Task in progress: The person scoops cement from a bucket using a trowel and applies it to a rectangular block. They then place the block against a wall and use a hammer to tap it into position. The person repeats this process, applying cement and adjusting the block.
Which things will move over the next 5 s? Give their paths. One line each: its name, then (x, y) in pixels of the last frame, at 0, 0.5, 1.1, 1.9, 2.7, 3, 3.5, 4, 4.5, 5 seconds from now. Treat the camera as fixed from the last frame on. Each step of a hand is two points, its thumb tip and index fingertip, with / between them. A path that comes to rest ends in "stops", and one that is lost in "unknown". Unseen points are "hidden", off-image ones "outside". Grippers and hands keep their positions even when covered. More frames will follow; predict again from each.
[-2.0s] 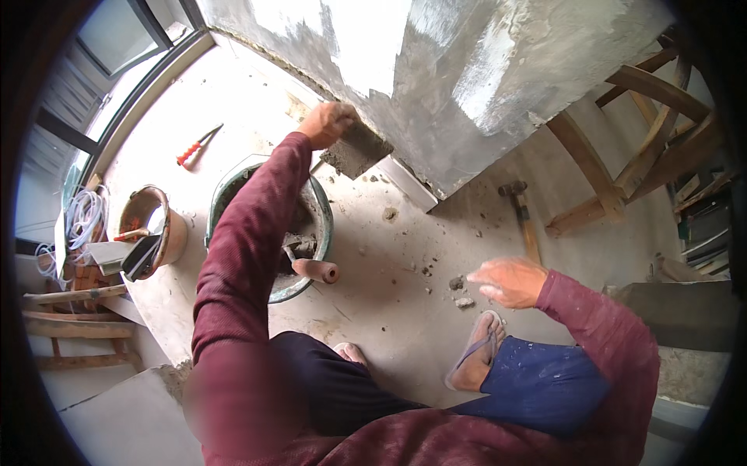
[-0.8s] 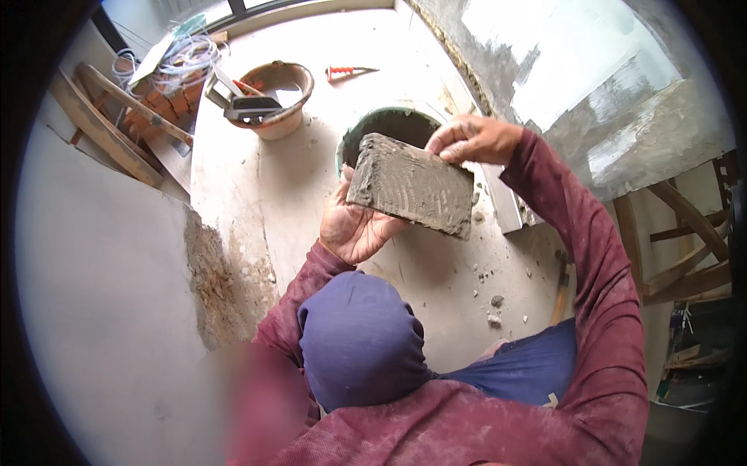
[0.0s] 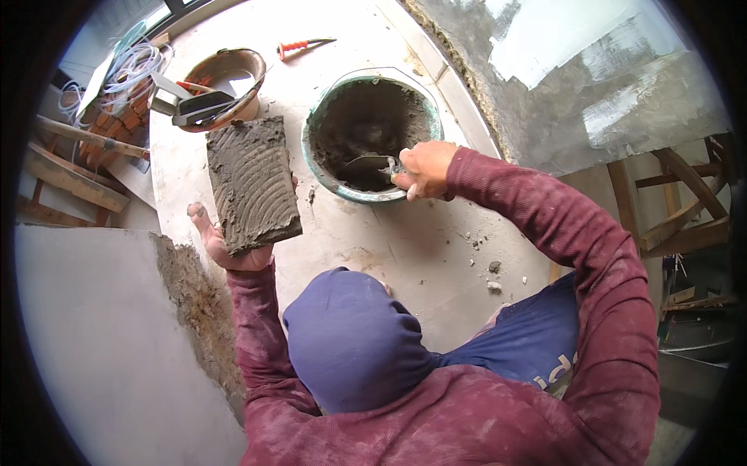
rectangular tile coated with cement: (253, 184) (268, 198) (271, 203) (255, 264) (248, 253) (247, 267) (248, 246) (245, 240) (257, 233) (256, 221)
trowel with wooden handle: (379, 170) (395, 131) (391, 147) (379, 146) (379, 146) (379, 146) (379, 146) (379, 146) (379, 146) (389, 145)
orange water bucket with tools: (223, 92) (223, 92) (223, 92) (237, 85) (233, 99) stops
paintbrush with red-tipped handle: (197, 89) (197, 89) (197, 89) (197, 89) (197, 89) (221, 69) (249, 37) (344, 113) (231, 68) (230, 110)
left hand: (187, 209)/(242, 164) (208, 225)/(254, 182) (207, 234)/(248, 189) (212, 305)/(236, 260) (204, 290)/(236, 241) (202, 302)/(233, 254) (191, 277)/(236, 237) (195, 273)/(232, 221) (219, 247)/(246, 212) (216, 240)/(244, 192)
right hand: (403, 191)/(421, 175) (412, 143)/(422, 146) (413, 157)/(423, 154) (271, 61)/(273, 58) (228, 70)/(234, 75) (235, 80)/(243, 76) (328, 44)/(318, 44) (392, 150)/(383, 137) (265, 54)/(265, 55) (424, 156)/(426, 136)

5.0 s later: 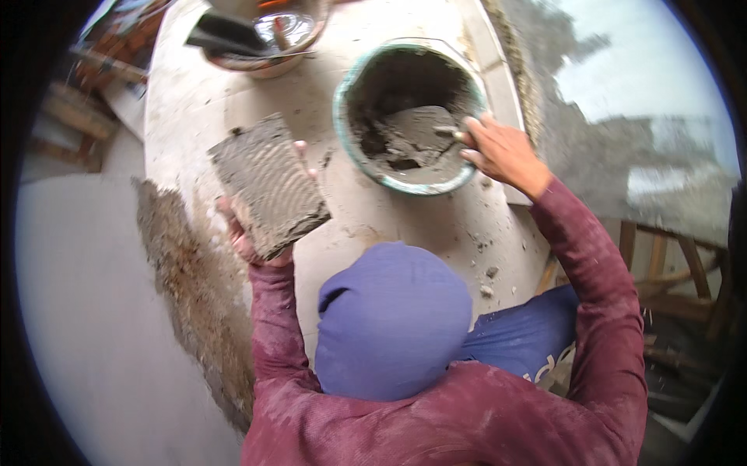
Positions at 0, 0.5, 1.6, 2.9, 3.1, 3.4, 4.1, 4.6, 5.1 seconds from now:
rectangular tile coated with cement: (268, 185) (269, 204) (344, 151) (384, 135) (391, 153) (383, 134) (338, 44) (341, 63) (332, 89)
trowel with wooden handle: (432, 128) (438, 127) (500, 132) (507, 182) (494, 143) (527, 141) (473, 180) (477, 184) (485, 191)
left hand: (216, 203)/(258, 145) (225, 230)/(258, 156) (274, 158)/(335, 117) (306, 126)/(361, 106) (310, 136)/(373, 116) (302, 130)/(358, 107) (263, 82)/(316, 34) (259, 112)/(321, 48) (263, 124)/(312, 73)
right hand: (466, 152)/(475, 132) (473, 138)/(481, 139) (552, 218)/(550, 184) (555, 239)/(563, 224) (551, 206)/(554, 185) (564, 224)/(573, 198) (482, 290)/(505, 256) (497, 290)/(515, 257) (505, 294)/(524, 261)

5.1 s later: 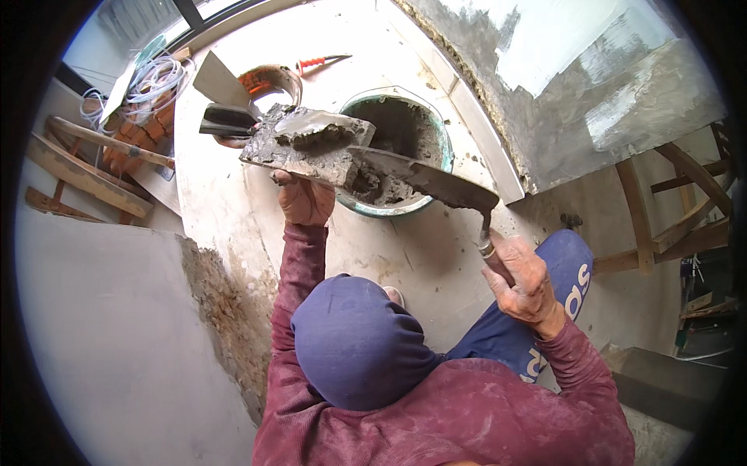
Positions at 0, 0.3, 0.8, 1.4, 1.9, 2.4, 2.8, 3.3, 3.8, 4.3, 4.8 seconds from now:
rectangular tile coated with cement: (307, 144) (310, 167) (292, 208) (315, 212) (307, 217) (361, 179) (347, 170) (333, 169) (319, 152) (286, 190) (308, 215)
trowel with wooden handle: (444, 186) (458, 152) (404, 143) (390, 168) (402, 169) (418, 149) (441, 157) (415, 174) (423, 181) (424, 144) (393, 156)
left hand: (265, 178)/(291, 137) (256, 192)/(291, 150) (250, 232)/(276, 195) (279, 234)/(305, 202) (268, 237)/(296, 205) (305, 187)/(350, 165) (281, 185)/(331, 151) (321, 192)/(335, 154) (300, 179)/(324, 146) (244, 205)/(286, 165) (274, 235)/(302, 204)
right hand: (492, 270)/(492, 231) (505, 238)/(504, 200) (432, 140)/(440, 139) (423, 165)/(432, 158) (467, 174)/(459, 172) (476, 229)/(466, 193) (494, 232)/(489, 210) (499, 244)/(476, 218) (478, 249)/(463, 225) (491, 182)/(482, 165) (428, 157)/(440, 160)

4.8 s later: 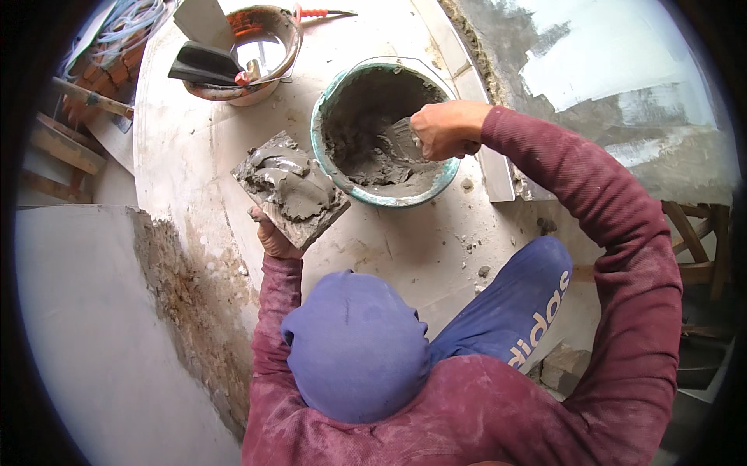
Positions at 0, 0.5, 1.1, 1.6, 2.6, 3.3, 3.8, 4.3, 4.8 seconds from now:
rectangular tile coated with cement: (289, 190) (291, 188) (297, 190) (334, 147) (330, 114) (341, 97) (563, 189) (572, 293) (550, 275)
trowel with wooden handle: (404, 137) (407, 148) (396, 163) (445, 116) (506, 129) (408, 134) (428, 153) (447, 172) (447, 172)
left hand: (248, 212)/(282, 175) (254, 212)/(287, 175) (254, 209)/(291, 175) (258, 154)/(325, 121) (225, 149)/(318, 92) (233, 87)/(367, 56) (586, 163)/(574, 170) (567, 248)/(574, 276) (538, 242)/(551, 264)
right hand: (445, 147)/(456, 153) (441, 157)/(455, 158) (464, 169)/(456, 169) (486, 229)/(496, 188) (544, 229)/(563, 212) (439, 166)/(444, 170) (639, 278)/(626, 200) (604, 319)/(598, 262) (580, 287)/(565, 248)

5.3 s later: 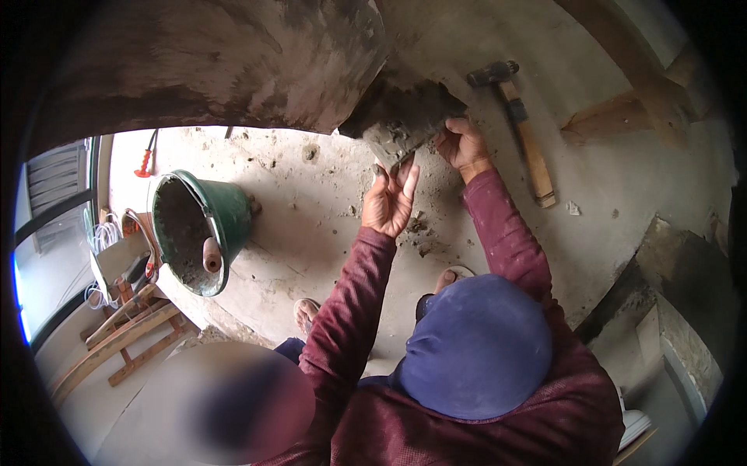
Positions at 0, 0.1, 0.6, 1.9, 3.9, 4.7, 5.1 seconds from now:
rectangular tile coated with cement: (406, 122) (395, 120) (383, 114) (369, 104) (371, 96) (375, 95) (367, 97)
hammer with wooden handle: (521, 128) (521, 128) (521, 128) (521, 128) (510, 110) (501, 174) (455, 149)
left hand: (373, 171)/(385, 154) (369, 166)/(382, 152) (358, 156)/(368, 144) (354, 135)/(320, 124) (363, 143)/(309, 128) (367, 122)/(310, 108) (364, 122)/(316, 110)
right hand: (450, 122)/(436, 100) (439, 117)/(428, 96) (413, 102)/(410, 80) (388, 81)/(383, 76) (499, 116)/(522, 100) (544, 197)/(503, 189) (491, 157)/(456, 161)

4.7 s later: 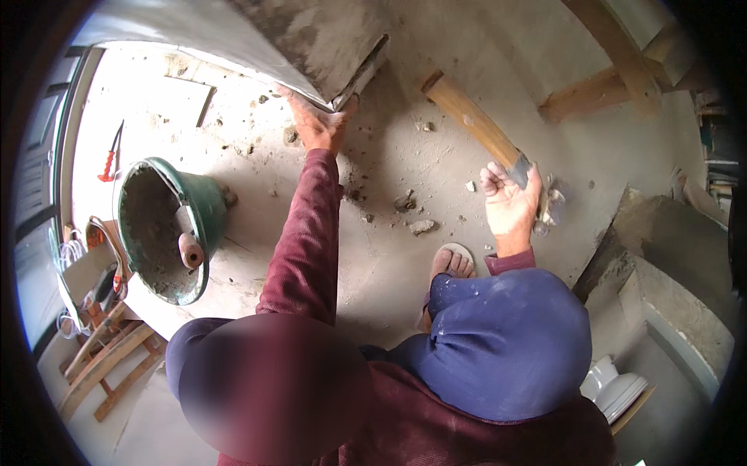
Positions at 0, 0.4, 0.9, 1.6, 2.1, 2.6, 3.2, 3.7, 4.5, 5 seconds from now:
rectangular tile coated with cement: (361, 73) (354, 74) (354, 71) (356, 72) (355, 72) (354, 74) (351, 78) (347, 82) (355, 80) (360, 77)
hammer with wooden handle: (495, 144) (449, 121) (447, 124) (443, 139) (447, 136) (463, 119) (470, 114) (449, 120) (445, 121) (441, 125)
left hand: (353, 99)/(292, 87) (350, 100)/(300, 87) (354, 105)/(295, 88) (337, 98)/(282, 85) (338, 96)/(306, 85) (342, 99)/(312, 102) (334, 114)/(300, 106) (332, 123)/(301, 115) (345, 112)/(304, 102) (356, 110)/(290, 93)
right hand: (536, 166)/(495, 161) (482, 130)/(446, 136) (478, 134)/(443, 142) (466, 140)/(439, 141) (459, 137)/(443, 130) (477, 133)/(450, 128) (488, 128)/(462, 125) (472, 132)/(453, 131) (472, 135)/(446, 139) (460, 133)/(451, 125)

